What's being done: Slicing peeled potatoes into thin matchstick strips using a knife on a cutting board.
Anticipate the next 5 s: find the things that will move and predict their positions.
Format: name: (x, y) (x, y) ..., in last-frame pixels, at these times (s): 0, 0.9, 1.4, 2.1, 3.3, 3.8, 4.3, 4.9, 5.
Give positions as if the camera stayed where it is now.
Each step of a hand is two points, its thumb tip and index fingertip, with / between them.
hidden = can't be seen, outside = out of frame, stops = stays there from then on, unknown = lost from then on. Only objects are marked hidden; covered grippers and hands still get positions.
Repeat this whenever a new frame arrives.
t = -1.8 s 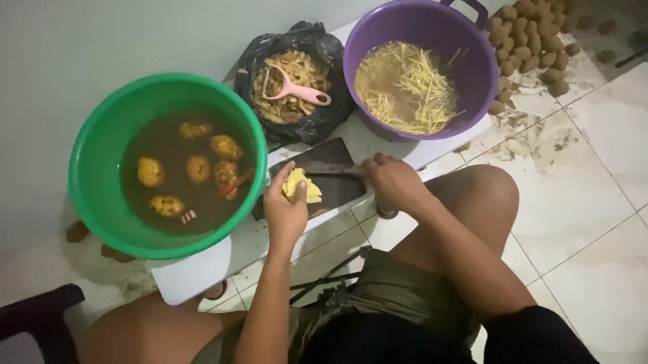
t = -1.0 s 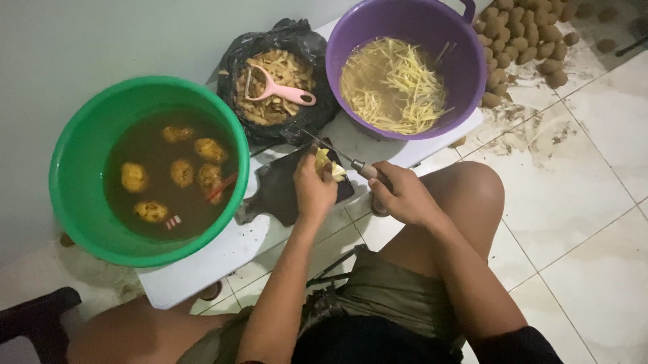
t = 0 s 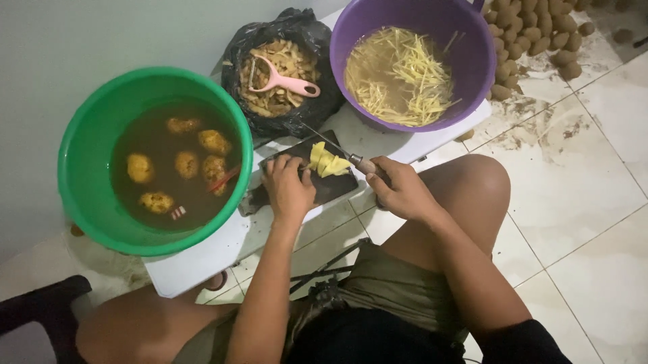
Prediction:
kitchen knife with wooden handle: (347, 155) (324, 202) (318, 208) (316, 208) (323, 204) (318, 211) stops
left hand: (309, 171)/(303, 163) (296, 187)/(292, 185) (291, 185)/(293, 180) (287, 182)/(293, 178) (289, 181)/(293, 180) (284, 184)/(291, 177) stops
right hand: (373, 176)/(368, 168) (335, 225)/(341, 215) (328, 229)/(331, 215) (327, 229)/(331, 215) (333, 227)/(339, 213) (329, 232)/(334, 218) stops

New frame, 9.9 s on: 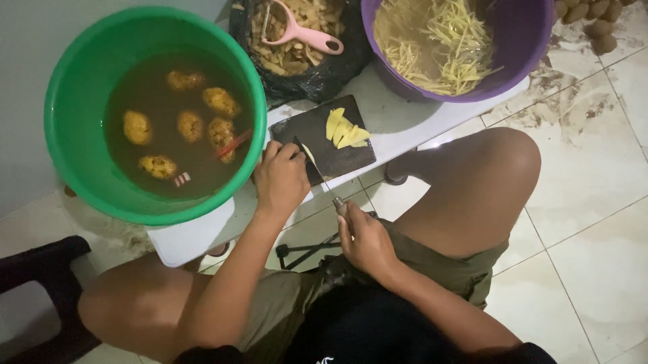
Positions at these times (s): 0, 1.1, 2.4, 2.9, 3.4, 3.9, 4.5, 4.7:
kitchen knife with wooden handle: (331, 194) (334, 194) (341, 192) (348, 194) (376, 194) (399, 180) (396, 181) (381, 183)
left hand: (302, 161)/(306, 159) (298, 161)/(301, 157) (343, 180)/(320, 159) (332, 168)/(317, 160) (328, 163)/(314, 157) (331, 137)/(341, 119) (322, 140)/(327, 127) (314, 159)/(316, 151)
right hand: (341, 217)/(344, 203) (344, 218)/(348, 203) (352, 215)/(358, 195) (364, 222)/(368, 201) (398, 223)/(399, 203) (410, 208)/(413, 189) (408, 210)/(411, 191) (399, 214)/(398, 199)

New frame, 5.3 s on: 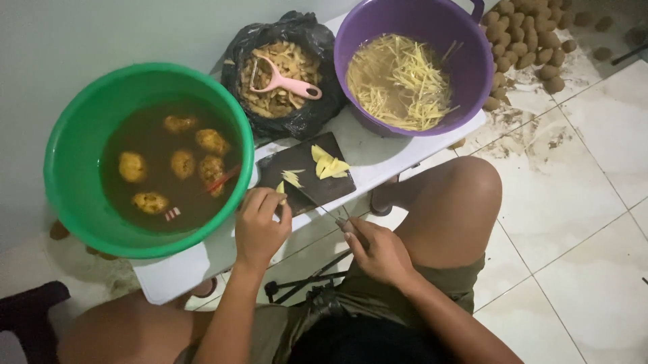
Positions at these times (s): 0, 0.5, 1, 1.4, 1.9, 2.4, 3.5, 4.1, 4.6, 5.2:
kitchen knife with wooden handle: (330, 214) (340, 206) (340, 206) (339, 202) (341, 206) (325, 212) (319, 211) (327, 212) (322, 217) (321, 214)
small portion of potato slices: (293, 177) (306, 163) stops
longer portion of potato slices: (280, 189) (287, 184) (293, 182) (295, 182) (297, 188) (300, 184) stops
left hand: (283, 196)/(286, 197) (294, 196)/(301, 195) (303, 201)/(306, 197) (302, 201)/(306, 197) (297, 198)/(299, 193) (297, 194)/(296, 184) (289, 194)/(295, 184) stops
right hand: (350, 235)/(350, 221) (356, 227)/(358, 216) (354, 228)/(356, 219) (355, 227)/(356, 217) (354, 229)/(356, 218) (338, 235)/(342, 222) (330, 234)/(335, 220) (335, 237)/(342, 217) (333, 241)/(337, 224) (334, 239)/(339, 218)

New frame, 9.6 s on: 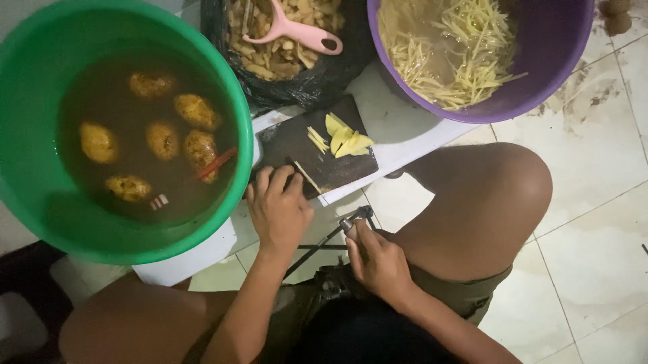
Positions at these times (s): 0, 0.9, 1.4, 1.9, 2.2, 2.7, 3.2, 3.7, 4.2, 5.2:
kitchen knife with wooden handle: (338, 214) (336, 216) (335, 215) (341, 210) (340, 208) (348, 204) (340, 212) (339, 210) (336, 193) (331, 190)
longer portion of potato slices: (307, 177) (306, 179) (305, 179) (316, 173) (314, 171) (307, 168) (313, 173) (310, 172) (305, 164) (309, 154)
left hand: (295, 195)/(298, 178) (292, 198)/(296, 180) (293, 196)/(296, 180) (291, 185)/(301, 181) (304, 181)/(306, 177) (305, 176)/(306, 173) (305, 179)/(306, 174) (302, 179)/(304, 176) (303, 186)/(305, 176) (337, 189)/(319, 166)
right hand: (353, 242)/(356, 220) (351, 241)/(354, 223) (351, 242)/(355, 222) (350, 238)/(356, 217) (348, 235)/(353, 215) (355, 236)/(363, 215) (349, 240)/(354, 218) (347, 236)/(355, 215) (349, 221)/(352, 200) (351, 220)/(349, 198)

